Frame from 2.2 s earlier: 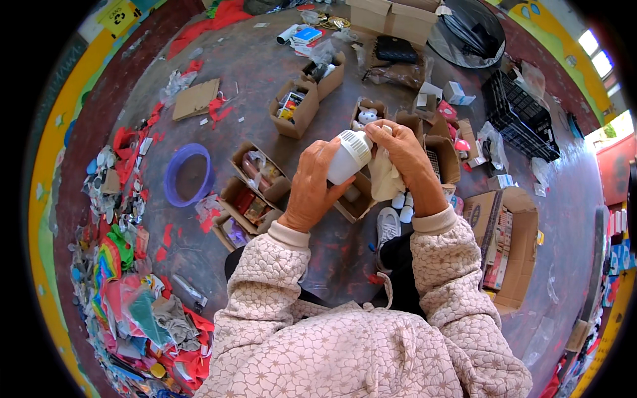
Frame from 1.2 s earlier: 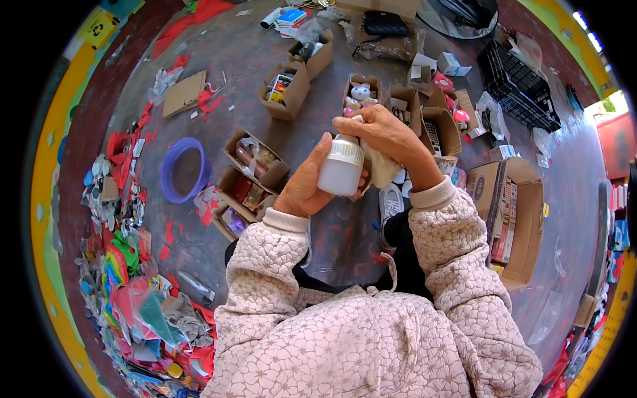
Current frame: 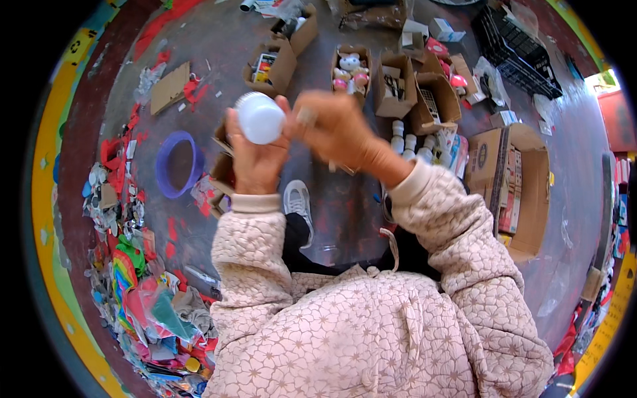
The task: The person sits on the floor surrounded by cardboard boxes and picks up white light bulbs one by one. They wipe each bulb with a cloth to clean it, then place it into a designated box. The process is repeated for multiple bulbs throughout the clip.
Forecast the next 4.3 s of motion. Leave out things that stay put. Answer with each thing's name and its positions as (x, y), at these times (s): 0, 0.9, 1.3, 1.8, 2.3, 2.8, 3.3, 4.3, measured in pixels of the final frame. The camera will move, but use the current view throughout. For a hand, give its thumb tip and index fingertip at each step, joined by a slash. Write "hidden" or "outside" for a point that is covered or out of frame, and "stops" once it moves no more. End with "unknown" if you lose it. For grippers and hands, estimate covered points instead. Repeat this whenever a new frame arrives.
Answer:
white LED bulb with metal screw base: (259, 117) (303, 98) (339, 104) (330, 146) (321, 149) stops
cream wiping cloth: (311, 121) (356, 154) (379, 131) (348, 164) (337, 174) (344, 173) hidden hidden
left hand: (225, 111)/(260, 101) (282, 91)/(305, 84) (271, 100)/(287, 100) (262, 123)/(277, 120) (274, 125)/(283, 126) (280, 126)/(290, 125) (284, 125)/(289, 124) (296, 139)/(301, 137)
right hand: (289, 124)/(302, 121) (305, 118)/(323, 105) (346, 104)/(349, 115) (327, 150)/(342, 150) (316, 155)/(325, 154) (323, 155)/(325, 146) (327, 158)/(325, 145) (325, 153)/(316, 148)

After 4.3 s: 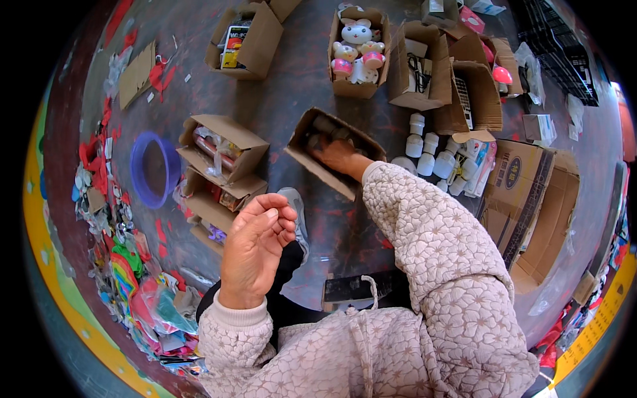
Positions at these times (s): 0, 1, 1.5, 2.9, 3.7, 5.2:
white LED bulb with metal screw base: (317, 142) (314, 140) hidden (303, 132) stops
cream wiping cloth: hidden hidden (331, 162) hidden hidden (434, 188)
small open cardboard box for bulbs: (334, 152) (327, 154) (325, 155) (325, 158) (323, 156) (304, 128)
left hand: (271, 210)/(280, 200) (305, 208)/(300, 191) (327, 212)/(311, 181) (314, 179)/(310, 179) (314, 179)/(308, 180) (306, 266)/(314, 233)
right hand: (323, 152)/(312, 144) (318, 153)/(312, 141) (313, 155)/(317, 142) (319, 160)/(324, 160) (305, 150)/(305, 142) (439, 167)/(437, 170)

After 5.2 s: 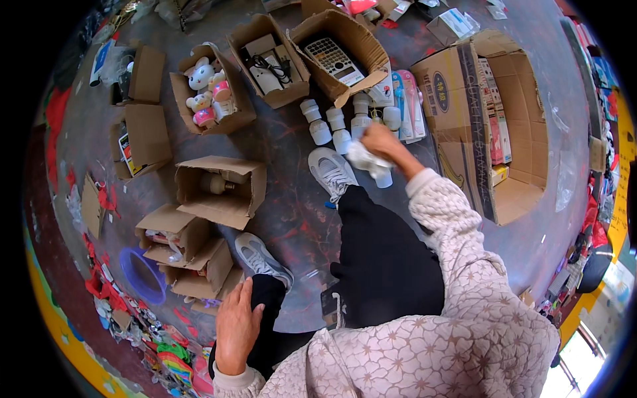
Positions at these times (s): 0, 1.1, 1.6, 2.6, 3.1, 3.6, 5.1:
white bulb in a white plastic socket: (316, 121) (303, 134) (191, 237) (201, 306) (175, 312) (159, 291) (201, 310)
cream wiping cloth: (366, 159) (325, 164) (288, 253) (142, 302) (190, 191) (213, 265) (151, 300)
left hand: (258, 307)/(247, 279) (264, 295)/(252, 267) (207, 283)/(189, 206) (215, 327)/(191, 263) (197, 346)/(174, 274) (206, 312)/(132, 264) (159, 301)/(175, 276)
right hand: (358, 137)/(361, 140) (301, 146)/(315, 135) (228, 267)/(227, 210) (146, 300)/(136, 292) (154, 171)/(159, 163) (158, 259)/(172, 239) (158, 306)/(140, 294)

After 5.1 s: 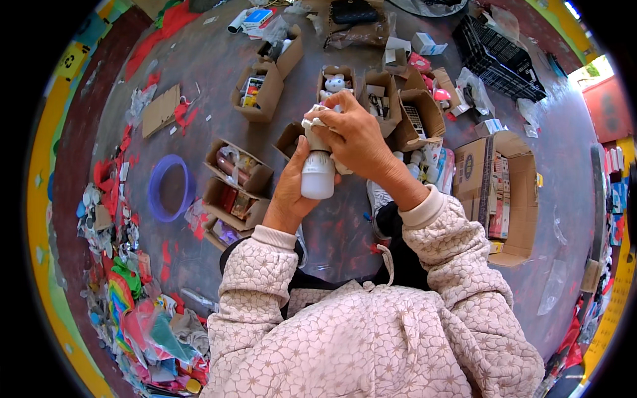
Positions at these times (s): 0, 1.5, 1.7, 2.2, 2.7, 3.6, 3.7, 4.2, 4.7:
white bulb in a white plastic socket: (318, 162) (310, 160) (324, 174) (304, 167) (304, 160) (267, 148) (272, 147) (271, 147) (283, 145)
cream wiping cloth: (320, 121) (362, 136) (370, 120) (355, 130) (336, 141) (314, 195) (315, 194) (315, 152) (330, 136)
left hand: (298, 137)/(323, 134) (290, 138)/(321, 132) (325, 162)/(339, 147) (282, 136)/(319, 134) (275, 131)/(312, 128) (232, 136)/(265, 122) (232, 136)/(269, 125) (275, 140)/(292, 124) (298, 143)/(298, 121)
right hand: (321, 127)/(317, 115) (354, 105)/(349, 109) (361, 96)/(356, 99) (348, 101)/(347, 103) (326, 119)/(324, 117) (294, 162)/(293, 164) (291, 170)/(290, 161) (306, 162)/(302, 128) (322, 122)/(323, 115)

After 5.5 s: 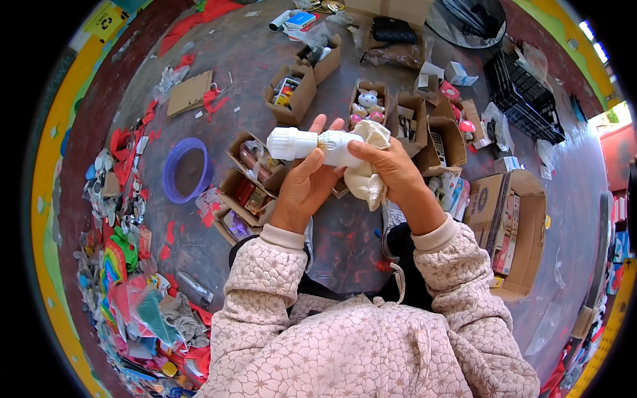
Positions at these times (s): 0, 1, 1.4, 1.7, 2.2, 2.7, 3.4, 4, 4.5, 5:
white bulb in a white plastic socket: (317, 146) (299, 155) (311, 151) (322, 166) (299, 153) (299, 147) (287, 144) (330, 158) (344, 135) (321, 172)
cream wiping cloth: (367, 167) (341, 186) (326, 168) (358, 160) (332, 161) (339, 171) (335, 205) (363, 180) (366, 153) (351, 193)
left hand: (316, 147)/(327, 118) (261, 137)/(288, 138) (301, 134)/(319, 136) (294, 129)/(324, 131) (272, 128)/(300, 136) (253, 132)/(279, 134) (250, 128)/(272, 126) (315, 117)/(347, 120) (290, 141)/(306, 140) (290, 150)/(299, 148)
right hand: (354, 139)/(350, 137) (340, 146)/(329, 149) (317, 164)/(329, 133) (349, 144)/(355, 128) (323, 175)/(311, 163) (342, 156)/(342, 126) (340, 175)/(335, 157) (345, 171)/(325, 136) (346, 133)/(346, 128) (324, 181)/(330, 175)

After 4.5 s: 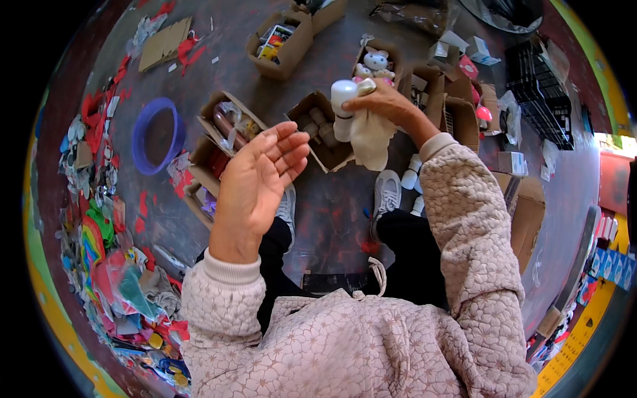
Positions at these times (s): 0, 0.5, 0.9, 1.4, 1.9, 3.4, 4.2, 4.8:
white bulb in a white plastic socket: (344, 109) (309, 144) (317, 151) (326, 153) (328, 159) hidden (346, 171) (332, 153)
cream wiping cloth: (370, 135) (343, 171) (344, 176) (348, 160) (363, 179) (340, 151) (375, 167) (356, 171)
small open cardboard box for bulbs: (322, 131) (322, 131) (322, 131) (322, 131) (322, 131) (328, 143) (335, 154) (333, 155)
left hand: (270, 131)/(293, 125) (270, 140)/(282, 135) (275, 145)/(291, 142) (275, 148)/(291, 146) (280, 151)/(294, 149) (292, 149)/(303, 149) (290, 156)/(303, 155) (289, 157)/(302, 156)
right hand: (347, 107)/(348, 98) (312, 154)/(319, 147) (320, 157)/(324, 153) (329, 143)/(337, 144) (346, 168)/(345, 164) (347, 151)/(346, 147) (355, 174)/(340, 168) (332, 161)/(341, 158)

